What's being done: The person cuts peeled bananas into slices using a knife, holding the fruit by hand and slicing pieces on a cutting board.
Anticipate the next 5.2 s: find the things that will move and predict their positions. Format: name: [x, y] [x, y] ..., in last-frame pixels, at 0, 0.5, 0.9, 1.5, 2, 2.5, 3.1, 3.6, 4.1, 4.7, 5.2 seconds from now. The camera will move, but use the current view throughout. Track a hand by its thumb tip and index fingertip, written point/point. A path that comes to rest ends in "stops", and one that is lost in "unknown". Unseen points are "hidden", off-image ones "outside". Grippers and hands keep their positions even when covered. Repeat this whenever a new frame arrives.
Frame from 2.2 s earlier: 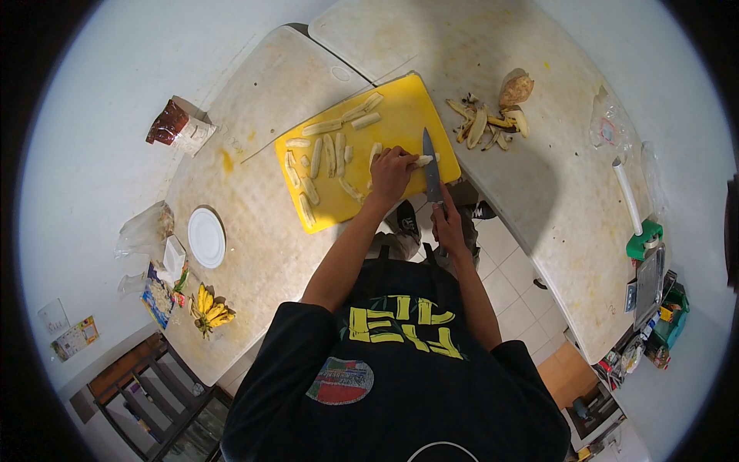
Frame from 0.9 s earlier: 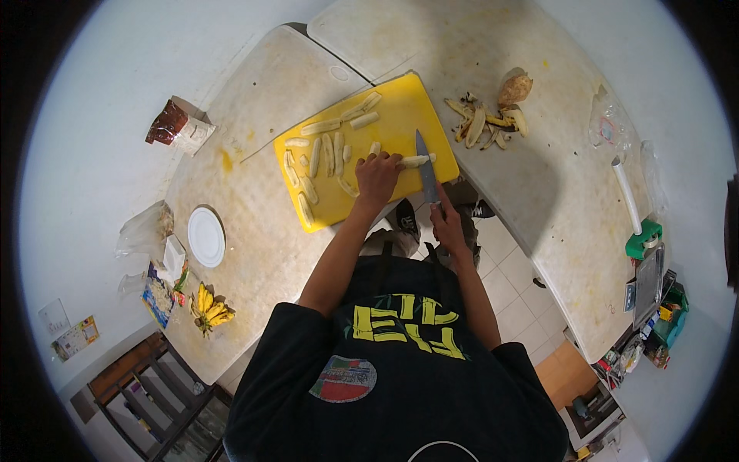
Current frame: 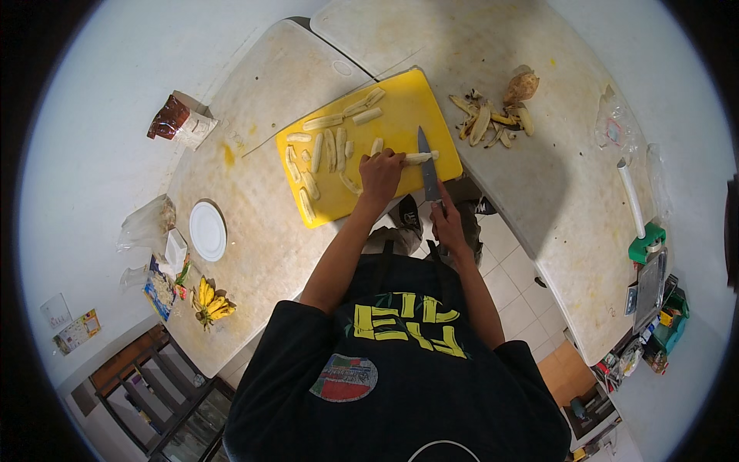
large kitchen knife: [431, 184] [430, 184] [425, 185] [420, 185] [419, 184] [415, 186] [416, 188] [410, 192] [410, 195] [447, 181] [464, 187]
left hand: [406, 163]/[403, 158] [405, 163]/[403, 158] [404, 163]/[404, 158] [405, 162]/[404, 157] [401, 163]/[396, 161] [399, 164]/[397, 157] [408, 164]/[410, 155] [401, 167]/[400, 156] [400, 166]/[394, 157] [415, 121]/[410, 109] [400, 109]/[392, 96]
right hand: [432, 205]/[439, 180] [431, 205]/[437, 179] [427, 204]/[433, 179] [424, 203]/[428, 177] [423, 204]/[427, 178] [419, 204]/[423, 178] [421, 205]/[422, 179] [420, 211]/[418, 184] [419, 213]/[417, 188] [448, 207]/[452, 181] [468, 215]/[474, 190]

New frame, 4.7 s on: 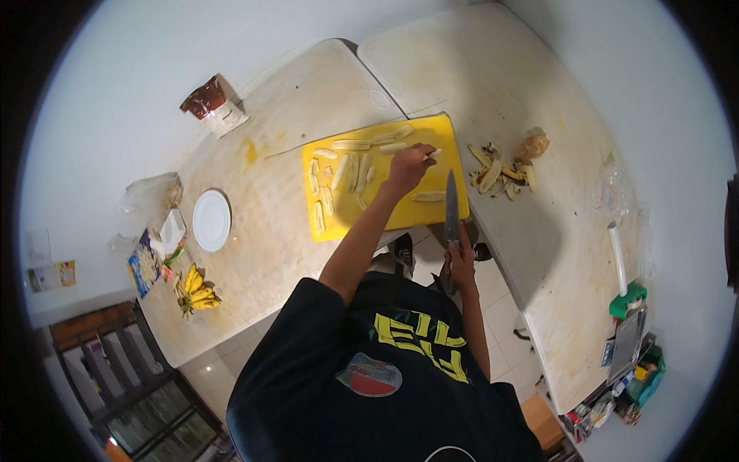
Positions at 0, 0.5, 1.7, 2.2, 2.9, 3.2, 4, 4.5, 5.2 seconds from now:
large kitchen knife: [451, 222] [467, 229] [444, 201] stops
short peeled banana piece: [393, 148] hidden [408, 158] stops
left hand: [435, 162]/[432, 150] [422, 149]/[418, 135] [401, 165]/[406, 154] [395, 169]/[397, 161] stops
right hand: [449, 245]/[456, 222] [466, 255]/[475, 233] [448, 225]/[452, 201] [448, 214]/[447, 192] stops

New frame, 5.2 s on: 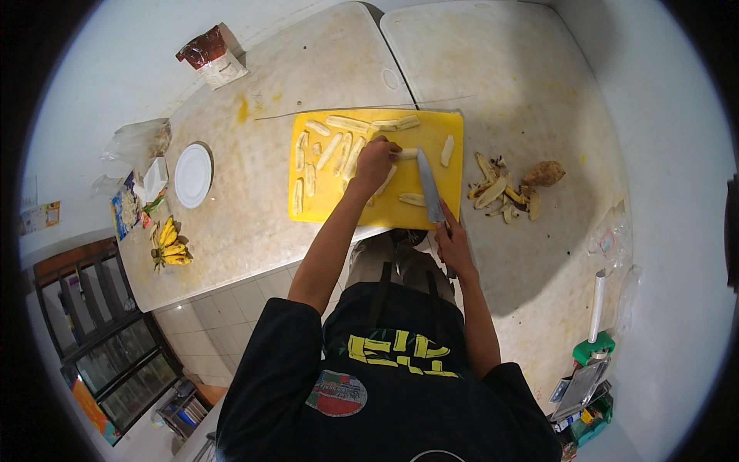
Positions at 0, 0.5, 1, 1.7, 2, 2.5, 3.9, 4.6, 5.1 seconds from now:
large kitchen knife: [432, 201] [431, 200] [430, 201] [429, 200] [427, 198] [424, 198] [417, 198] [413, 197] [411, 195]
right hand: [439, 225]/[441, 202] [437, 222]/[439, 199] [436, 223]/[438, 200] [435, 221]/[437, 198] [433, 220]/[435, 197] [429, 219]/[431, 195] [422, 220]/[423, 199] [419, 217]/[421, 194] [416, 215]/[419, 191]

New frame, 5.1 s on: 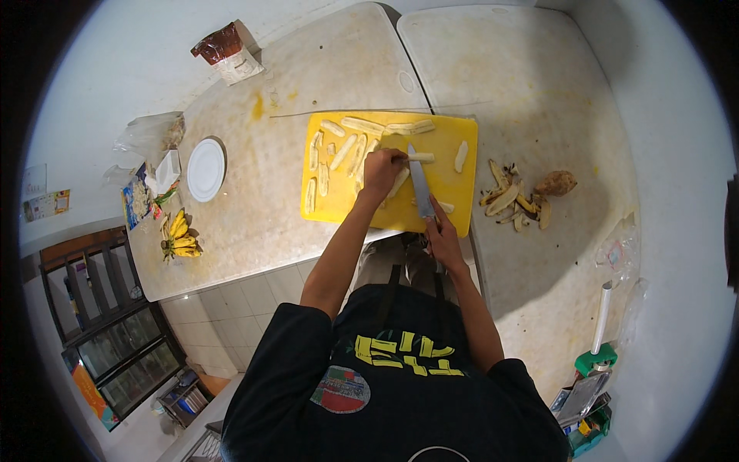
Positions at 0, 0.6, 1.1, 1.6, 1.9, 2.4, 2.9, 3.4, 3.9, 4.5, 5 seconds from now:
large kitchen knife: [423, 199] [422, 195] [424, 191] [429, 194] [428, 194] [425, 195] [427, 195] [422, 198] [416, 198] [412, 202] [448, 179]
short peeled banana piece: [420, 156] [419, 157] [419, 164] [419, 164] [419, 164] [419, 164] [419, 164] [419, 164] [419, 164] [402, 158] [394, 158]
small thin banana slice: hidden hidden [415, 152] [417, 154] [418, 155] [412, 153] [416, 155] [413, 157] [405, 158] [398, 159] [444, 129]
left hand: [403, 163]/[404, 156] [403, 158]/[402, 153] [392, 161]/[393, 149] [402, 161]/[399, 145] [407, 161]/[404, 147] [405, 156]/[412, 149] [405, 156]/[409, 151] [391, 164]/[388, 157] [401, 172]/[401, 159] [404, 168]/[403, 162] [392, 172]/[382, 157]
right hand: [427, 219]/[430, 195] [427, 215]/[429, 191] [429, 209]/[431, 186] [434, 213]/[436, 188] [433, 215]/[435, 189] [432, 212]/[431, 187] [435, 212]/[433, 188] [430, 215]/[427, 191] [425, 214]/[421, 191] [421, 218]/[417, 193] [451, 203]/[453, 173]

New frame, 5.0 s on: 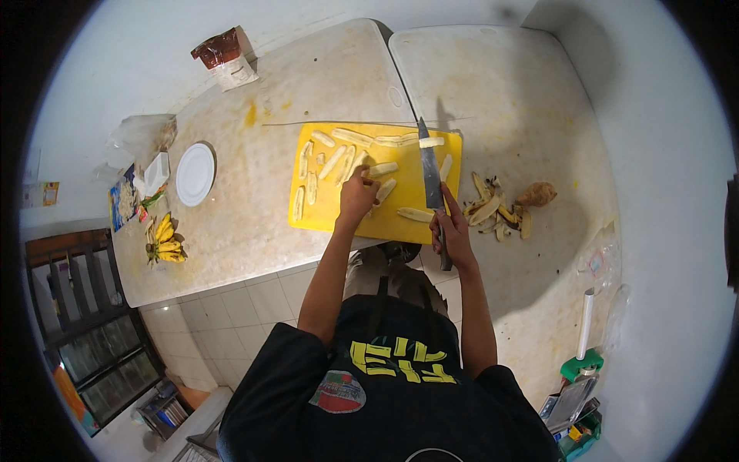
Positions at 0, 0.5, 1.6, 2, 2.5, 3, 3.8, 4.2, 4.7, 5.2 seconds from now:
large kitchen knife: [434, 191] [416, 204] [422, 260] [424, 250] [409, 238] [407, 240] [402, 240] [403, 235] stops
small thin banana slice: [432, 142] [418, 163] [410, 166] stops
left hand: [379, 184]/[371, 170] [395, 184]/[415, 167] [376, 197]/[383, 181] [383, 199]/[383, 185] [387, 199]/[390, 190] [386, 201]/[387, 194] stops
right hand: [437, 213]/[439, 185] [420, 218]/[422, 197] [443, 289]/[429, 263] [424, 282]/[429, 248] [413, 263]/[417, 238] [408, 262]/[414, 238] [405, 264]/[409, 242] [404, 258]/[409, 237] stops

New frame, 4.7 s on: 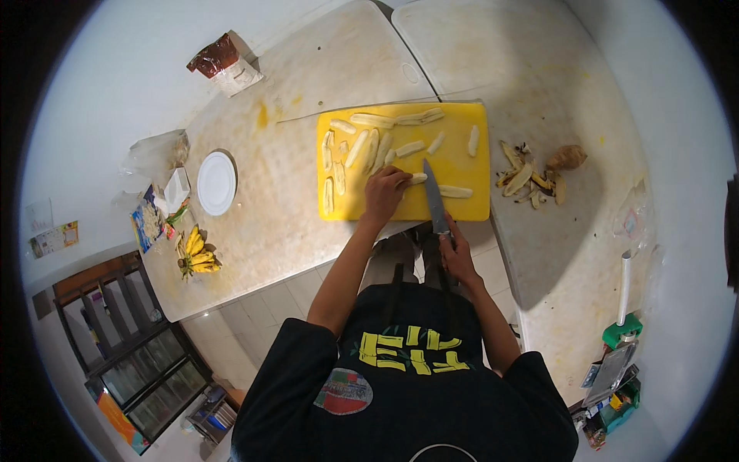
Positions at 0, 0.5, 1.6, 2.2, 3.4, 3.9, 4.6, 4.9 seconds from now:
large kitchen knife: [438, 215] [438, 211] [431, 210] [428, 211] [424, 212] stops
right hand: [441, 239]/[444, 215] [441, 235]/[446, 211] [433, 230]/[439, 206] [431, 231]/[436, 206] [426, 233]/[430, 209] stops

